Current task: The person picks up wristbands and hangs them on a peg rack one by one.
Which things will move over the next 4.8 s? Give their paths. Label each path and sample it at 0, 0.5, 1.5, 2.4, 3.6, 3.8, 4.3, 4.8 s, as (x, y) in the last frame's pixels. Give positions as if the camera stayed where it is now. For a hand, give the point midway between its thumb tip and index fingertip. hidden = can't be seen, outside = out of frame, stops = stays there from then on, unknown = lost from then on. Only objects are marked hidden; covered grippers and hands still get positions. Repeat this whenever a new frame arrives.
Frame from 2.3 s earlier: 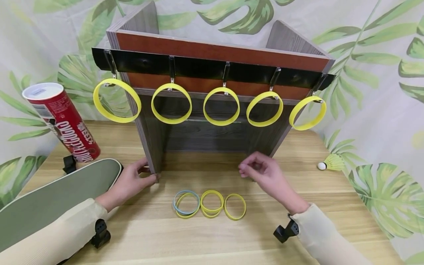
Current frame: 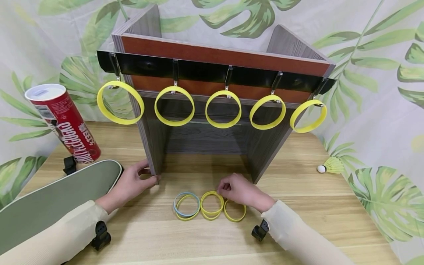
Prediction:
yellow wristband: (212, 202) (214, 202) (168, 192) (103, 130) (117, 104) stops
right hand: (211, 192) (212, 190) (176, 181) (135, 131) (140, 118) (140, 123) (151, 145) (172, 162)

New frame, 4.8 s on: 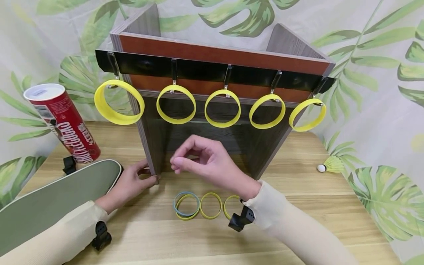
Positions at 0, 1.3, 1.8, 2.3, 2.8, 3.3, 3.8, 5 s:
yellow wristband: (233, 208) (235, 208) (236, 209) (237, 209) (236, 207) (212, 192) (186, 172) (180, 104)
right hand: (171, 162) (227, 196) (229, 197) (232, 196) (234, 196) (215, 183) (196, 166) (189, 117)

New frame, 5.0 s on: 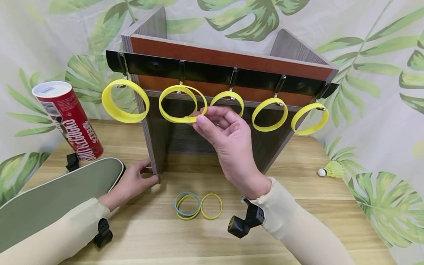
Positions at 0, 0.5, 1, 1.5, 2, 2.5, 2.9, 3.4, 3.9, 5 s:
blue wristband: (187, 203) (187, 203) (187, 203) (187, 203) (187, 203) (187, 203) (187, 204) (189, 201) (188, 201) (196, 170)
right hand: (194, 118) (190, 124) (186, 133) (180, 157) (185, 181) (184, 194) (184, 195) (184, 191) (184, 190) (203, 160)

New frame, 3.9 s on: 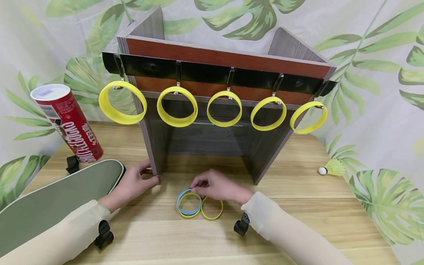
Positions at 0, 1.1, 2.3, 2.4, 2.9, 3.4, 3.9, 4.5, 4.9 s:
blue wristband: (189, 202) (195, 171) (226, 111) stops
right hand: (184, 191) (202, 160) (233, 120) (231, 122) (224, 130) (210, 148) (207, 182) (205, 195) (207, 195)

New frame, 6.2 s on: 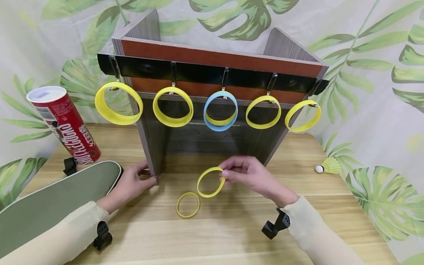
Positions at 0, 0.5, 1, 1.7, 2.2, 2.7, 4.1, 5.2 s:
yellow wristband: (211, 183) (224, 158) (263, 118) (266, 113) stops
right hand: (213, 172) (233, 151) (271, 124) (270, 122) (264, 125) (236, 149) (182, 194) (187, 198)

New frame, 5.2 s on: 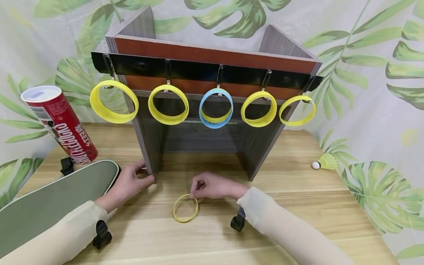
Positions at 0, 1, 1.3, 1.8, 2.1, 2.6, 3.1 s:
yellow wristband: (185, 208) (223, 170) (244, 153) (302, 107) (304, 108) (298, 111) (295, 111)
right hand: (185, 196) (229, 159) (255, 144) (312, 113) (315, 112) (304, 118) (298, 122)

